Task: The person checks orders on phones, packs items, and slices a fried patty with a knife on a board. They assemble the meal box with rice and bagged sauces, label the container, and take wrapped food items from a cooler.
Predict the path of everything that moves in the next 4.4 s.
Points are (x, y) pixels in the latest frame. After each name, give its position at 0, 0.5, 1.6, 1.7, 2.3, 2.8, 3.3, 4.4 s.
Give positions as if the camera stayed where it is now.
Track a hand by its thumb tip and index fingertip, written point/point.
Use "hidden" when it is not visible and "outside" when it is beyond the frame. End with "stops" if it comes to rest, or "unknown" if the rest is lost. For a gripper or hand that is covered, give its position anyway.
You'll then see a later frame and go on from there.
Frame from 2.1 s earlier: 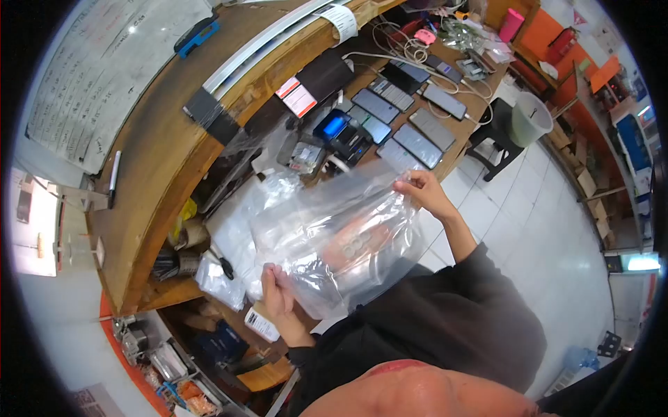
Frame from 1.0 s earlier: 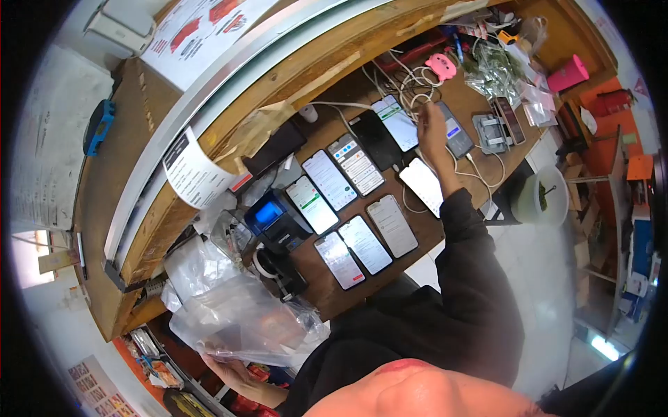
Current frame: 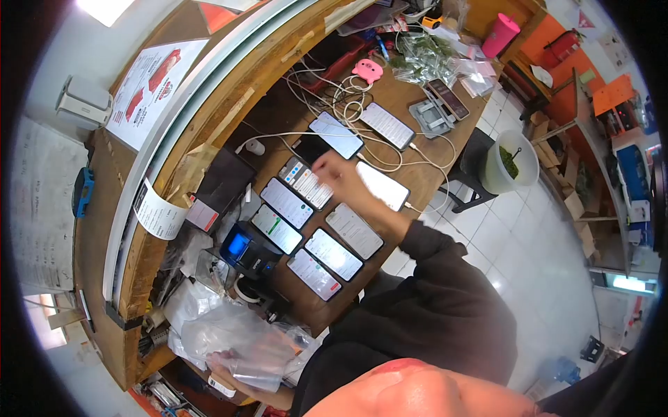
clear plastic carrier bag: (235, 342) (267, 325) outside outside outside outside (298, 409) outside
left hand: (213, 353)/(210, 343) (261, 323)/(242, 317) outside outside outside outside outside outside
right hand: (322, 175)/(319, 174) (295, 311)/(296, 303) (298, 415)/outside (311, 412)/outside (287, 404)/(275, 403) outside (296, 398)/(299, 404) (246, 413)/(240, 404)

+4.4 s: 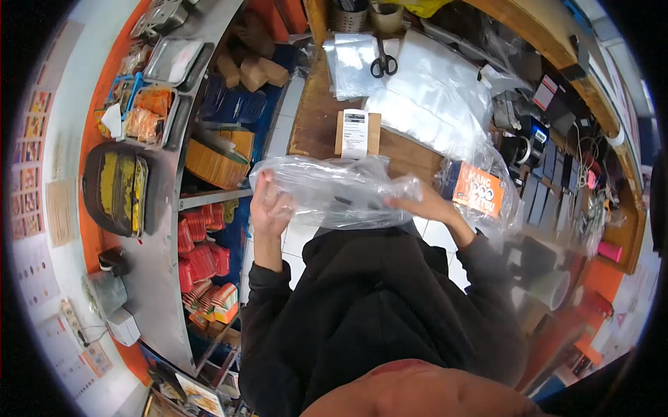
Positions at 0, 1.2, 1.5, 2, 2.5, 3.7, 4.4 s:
clear plastic carrier bag: (334, 192) (279, 185) (242, 169) (346, 159) (326, 159) (365, 154) (422, 150)
small brown labelled food box: (358, 133) (358, 133) (351, 133) (450, 133) (348, 168) (373, 177) (404, 156)
left hand: (254, 175)/(267, 178) (250, 202)/(245, 184) (275, 180)/(266, 155) (293, 147)/(284, 156) (285, 159)/(278, 169) (353, 134)/(347, 111) (401, 123)/(407, 104)
right hand: (390, 202)/(389, 184) (321, 202)/(312, 191) (351, 155)/(339, 106) (439, 154)/(469, 94) (347, 188)/(333, 140) (374, 199)/(373, 149) (403, 174)/(412, 128)

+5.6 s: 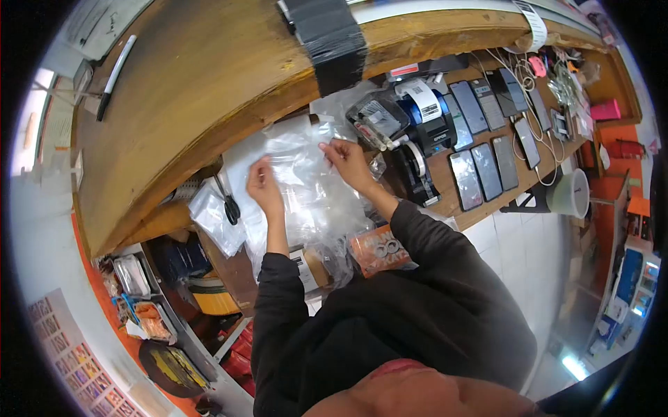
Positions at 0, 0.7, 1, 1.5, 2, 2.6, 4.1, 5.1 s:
clear plastic carrier bag: (326, 266) (286, 281) (286, 274) (285, 286) (285, 303) (280, 319) (288, 294) (258, 299)
small brown labelled food box: (306, 269) (306, 269) (302, 265) (297, 297) (297, 297) (278, 323) (325, 275) (275, 281)
left hand: (265, 163)/(266, 160) (265, 277)/(235, 271) (262, 292)/(263, 288) (261, 307)/(253, 308) (230, 343)/(218, 340) (240, 358)/(246, 351) (297, 283)/(317, 292) (254, 288)/(277, 284)
right hand: (321, 148)/(329, 161) (289, 255)/(280, 238) (293, 300)/(277, 300) (298, 294)/(298, 283) (364, 286)/(370, 283) (296, 348)/(288, 322) (381, 109)/(377, 109) (378, 130)/(376, 126)

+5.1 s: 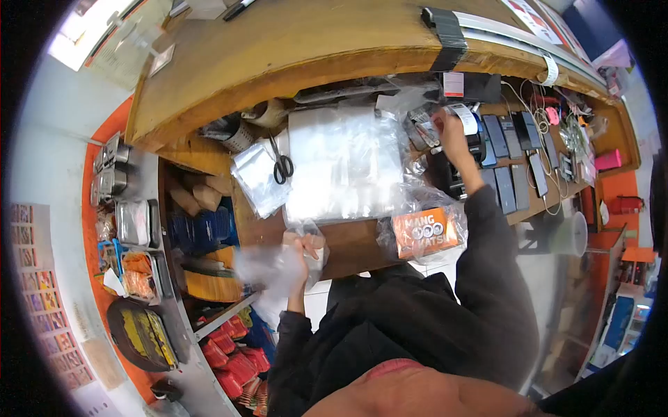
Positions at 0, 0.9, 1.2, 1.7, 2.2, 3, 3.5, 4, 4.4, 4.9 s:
clear plastic carrier bag: (284, 263) (320, 230) (343, 218) (311, 224) (310, 228) (318, 232) (326, 228) (281, 245) stops
small brown labelled food box: (308, 248) (318, 248) (324, 240) (333, 227) (329, 232) (334, 231) (332, 236) (328, 241) (312, 251) (312, 251)
bagged orange Mang Katsu box: (425, 232) (425, 232) (425, 232) (425, 232) (425, 232) (425, 232) (425, 232) (419, 227) (380, 246) (383, 248)
white printed order receipt: (550, 70) (550, 70) (550, 70) (550, 70) (550, 70) (550, 70) (550, 70) (550, 70) (550, 70) (490, 168)
left hand: (292, 242)/(312, 248) (320, 240)/(324, 239) (323, 249)/(320, 241) (307, 239)/(305, 235) (313, 242)/(311, 237) (315, 245)/(310, 238) (315, 244)/(310, 230) (380, 256)/(365, 235) (448, 223)/(445, 212) (494, 178)/(483, 164)
right hand: (437, 124)/(436, 121) (326, 294)/(328, 293) (307, 250)/(302, 251) (319, 250)/(314, 249) (320, 242)/(322, 244) (317, 239)/(316, 235) (324, 226)/(326, 220) (457, 219)/(470, 212) (510, 152)/(506, 149) (500, 186)/(505, 163)

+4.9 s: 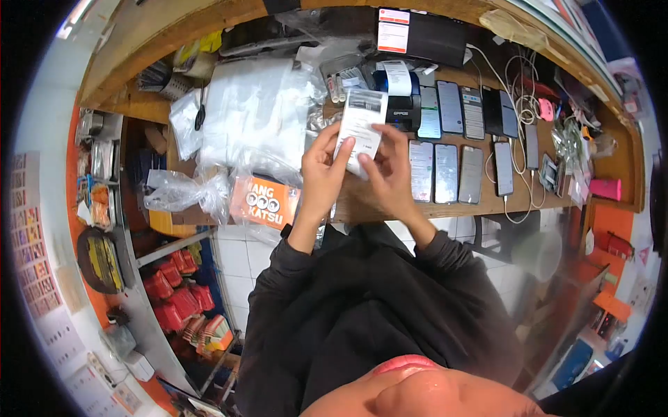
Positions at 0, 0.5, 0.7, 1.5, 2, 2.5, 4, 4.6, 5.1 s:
clear plastic carrier bag: (193, 193) (193, 193) (193, 193) (193, 193) (193, 193) (165, 204) hidden outside outside
small brown labelled food box: (215, 196) (215, 196) (215, 196) (215, 196) (215, 196) (189, 195) hidden outside outside
white printed order receipt: (360, 130) (362, 197) (368, 192) (212, 206) (192, 200) (170, 211) hidden outside outside
long white printed receipt: (397, 78) (397, 78) (397, 78) hidden hidden hidden (390, 83) (411, 143) (371, 150)
left hand: (353, 142)/(348, 123) (369, 185)/(365, 185) (369, 184)/(370, 183) (209, 212)/(218, 205) (190, 204)/(197, 203) (191, 219)/(194, 214) (403, 124)/(400, 119) (452, 123)/(447, 125) (413, 127)/(409, 125)
right hand: (363, 155)/(378, 125) (372, 169)/(370, 172) (374, 210)/(372, 217) (229, 194)/(215, 184) (196, 183)/(185, 177) (182, 193)/(183, 180) (414, 98)/(409, 91) (475, 133)/(468, 131) (523, 139)/(527, 136)

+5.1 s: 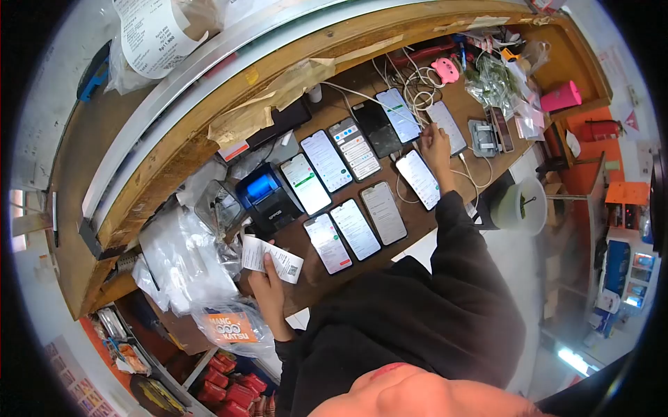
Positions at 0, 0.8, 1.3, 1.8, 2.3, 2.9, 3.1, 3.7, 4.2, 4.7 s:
long white printed receipt: (271, 260) (270, 249) (255, 259) (301, 336) (307, 324) (181, 236) (163, 163) (160, 172) (176, 141) (176, 141)
small white printed label: hidden hidden hidden hidden hidden (230, 301) (248, 314) (248, 372) (246, 398) (262, 406)
left hand: (267, 255)/(270, 246) (268, 249)/(273, 239) (205, 283)/(183, 279) (306, 323)/(300, 317) (305, 319)/(300, 319) (223, 309)/(230, 311) (249, 323)/(252, 322) (250, 379)/(252, 379) (246, 406)/(251, 403) (260, 410)/(266, 414)
right hand: (425, 137)/(428, 132) (407, 146)/(409, 146) (302, 275)/(299, 258) (316, 315)/(317, 307) (298, 295)/(300, 289) (149, 218)/(160, 194) (126, 154)/(112, 142) (152, 191)/(128, 174) (276, 142)/(255, 131) (233, 214)/(214, 205)

